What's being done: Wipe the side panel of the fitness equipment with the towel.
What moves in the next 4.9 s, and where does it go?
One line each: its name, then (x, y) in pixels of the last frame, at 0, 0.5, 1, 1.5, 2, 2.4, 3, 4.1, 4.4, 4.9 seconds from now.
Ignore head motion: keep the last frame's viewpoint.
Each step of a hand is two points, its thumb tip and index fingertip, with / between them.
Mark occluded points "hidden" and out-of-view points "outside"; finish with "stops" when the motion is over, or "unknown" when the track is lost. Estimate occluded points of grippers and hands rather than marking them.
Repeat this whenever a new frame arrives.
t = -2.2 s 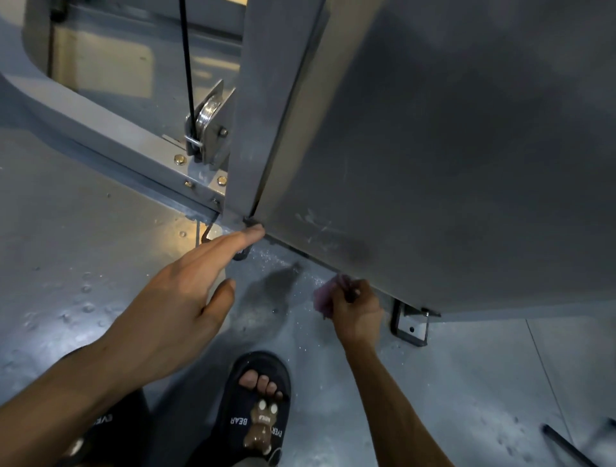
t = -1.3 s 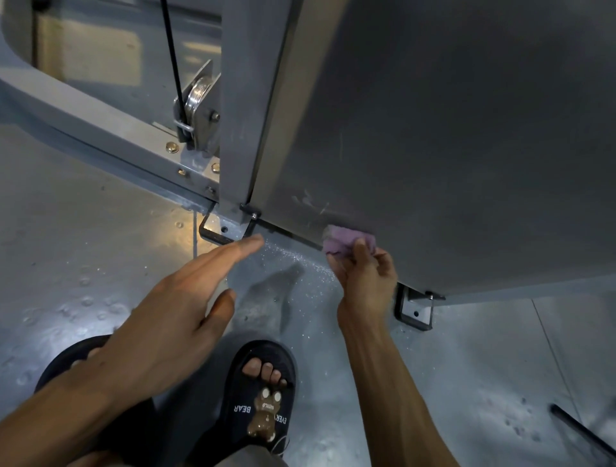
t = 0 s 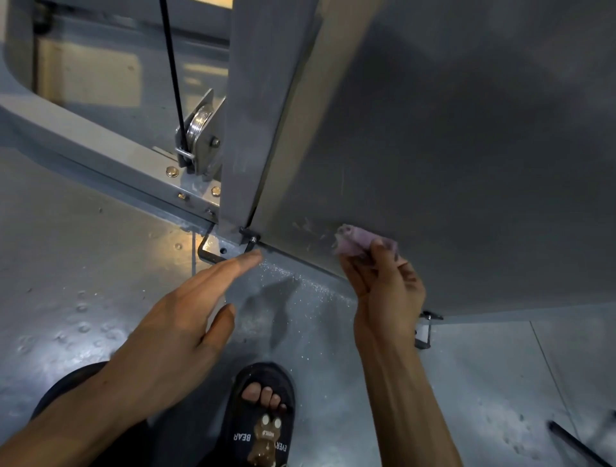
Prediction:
small purple towel: (362, 243) (306, 269) (307, 263) (316, 254) (328, 234) (330, 209) (306, 226) (271, 209) (263, 206) (258, 235)
left hand: (232, 305)/(261, 251) (227, 299)/(257, 245) (238, 269)/(265, 211) (249, 247)/(284, 175) (246, 240)/(281, 170) (243, 237)/(281, 169) (235, 237)/(277, 171) (196, 241)/(222, 178) (193, 238)/(219, 174) (185, 242)/(213, 180)
right hand: (373, 246)/(370, 246) (310, 272)/(297, 265) (317, 268)/(300, 261) (323, 258)/(310, 252) (339, 237)/(336, 237) (346, 220)/(336, 219) (313, 232)/(309, 231) (282, 217)/(273, 215) (277, 211)/(266, 206) (261, 235)/(256, 238)

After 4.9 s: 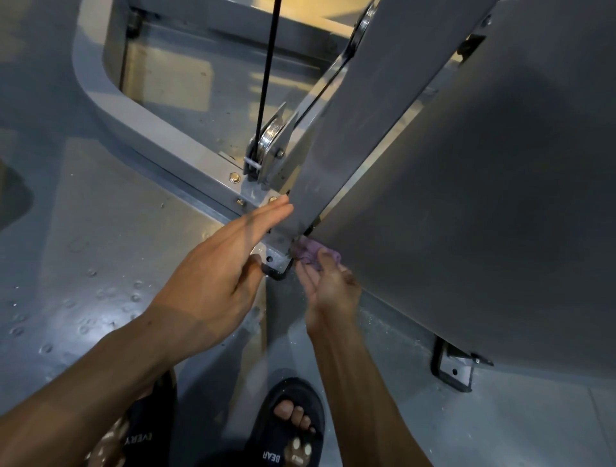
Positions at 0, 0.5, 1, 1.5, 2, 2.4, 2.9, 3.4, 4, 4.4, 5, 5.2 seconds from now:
small purple towel: (313, 251) (285, 241) (282, 241) (314, 267) (325, 271) (340, 275) (369, 283) (361, 281) (349, 262) (332, 252) (383, 266) (522, 175)
left hand: (254, 257)/(291, 199) (249, 263)/(288, 204) (247, 264)/(286, 205) (253, 264)/(291, 209) (256, 266)/(294, 212) (272, 290)/(313, 236) (269, 308)/(310, 256) (267, 310)/(309, 257) (268, 297)/(309, 242) (279, 294)/(317, 241) (280, 292)/(335, 233) (282, 285)/(360, 218)
right hand: (317, 253)/(309, 254) (288, 249)/(289, 254) (289, 250)/(280, 238) (315, 274)/(309, 270) (327, 277)/(319, 268) (344, 280)/(338, 273) (379, 288)/(374, 286) (366, 290)/(356, 284) (362, 264)/(354, 265) (337, 255)/(329, 255) (395, 273)/(381, 261) (550, 196)/(548, 187)

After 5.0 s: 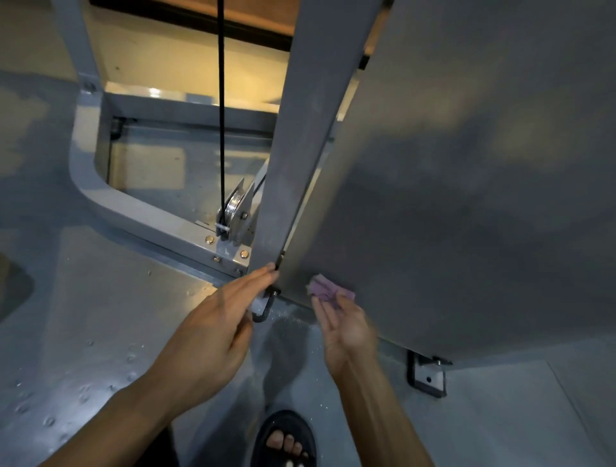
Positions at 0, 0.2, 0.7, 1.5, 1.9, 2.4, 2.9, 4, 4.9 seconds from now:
small purple towel: (328, 290) (377, 217) outside outside (505, 387) (424, 373) (414, 350) (420, 329) (426, 356)
left hand: (247, 320)/(278, 270) (243, 310)/(283, 257) unknown
right hand: (337, 293)/(326, 286) (395, 226)/(392, 222) outside outside (512, 363)/(499, 392) (422, 373)/(433, 376) (409, 347)/(420, 349) (417, 328)/(431, 334) (418, 352)/(431, 358)

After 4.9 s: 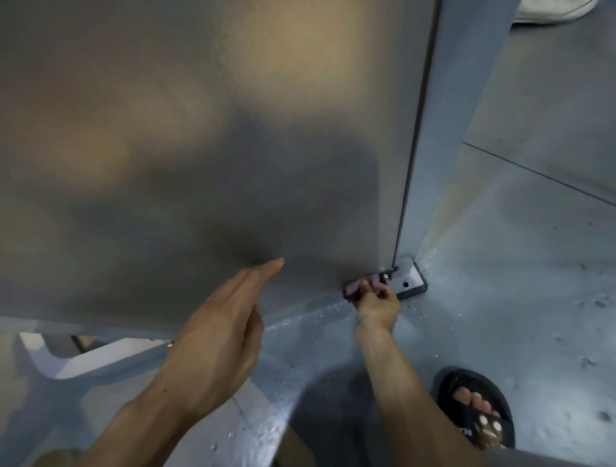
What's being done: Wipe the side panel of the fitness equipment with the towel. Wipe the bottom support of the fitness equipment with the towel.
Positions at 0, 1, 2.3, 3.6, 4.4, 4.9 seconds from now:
small purple towel: (363, 286) (390, 276) outside hidden hidden hidden
left hand: (249, 311)/(281, 260) (276, 297)/(307, 245) outside unknown
right hand: (357, 286)/(364, 287) (387, 272)/(392, 269) (24, 444)/(10, 433) unknown

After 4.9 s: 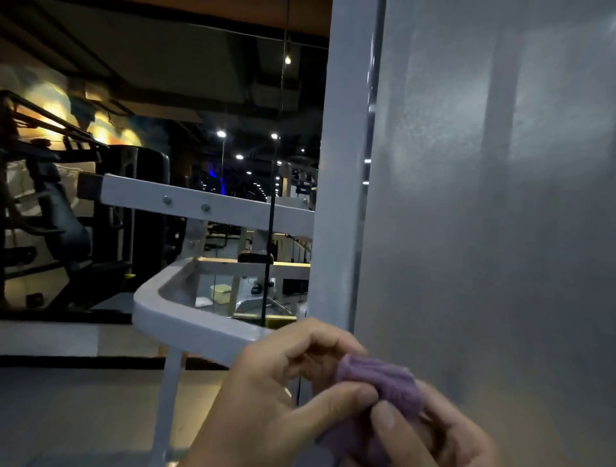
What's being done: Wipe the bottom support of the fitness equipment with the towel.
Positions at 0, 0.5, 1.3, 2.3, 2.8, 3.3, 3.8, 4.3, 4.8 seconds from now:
small purple towel: (373, 397) outside outside outside outside outside outside outside outside
left hand: (380, 411)/(368, 371) outside outside outside outside outside outside outside outside

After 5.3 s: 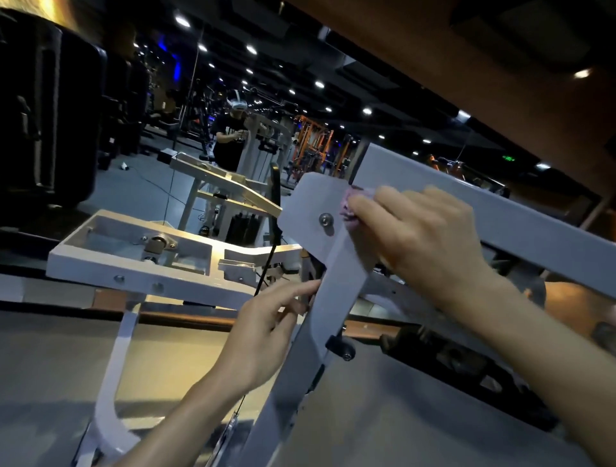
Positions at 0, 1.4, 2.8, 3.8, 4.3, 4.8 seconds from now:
small purple towel: (352, 206) (328, 274) (333, 292) (359, 235) (335, 269) (313, 316)
right hand: (364, 210)/(366, 203) (341, 266)/(351, 271) (343, 294)/(344, 284) (371, 227)/(377, 225) (343, 268)/(349, 262) (328, 305)/(333, 305)

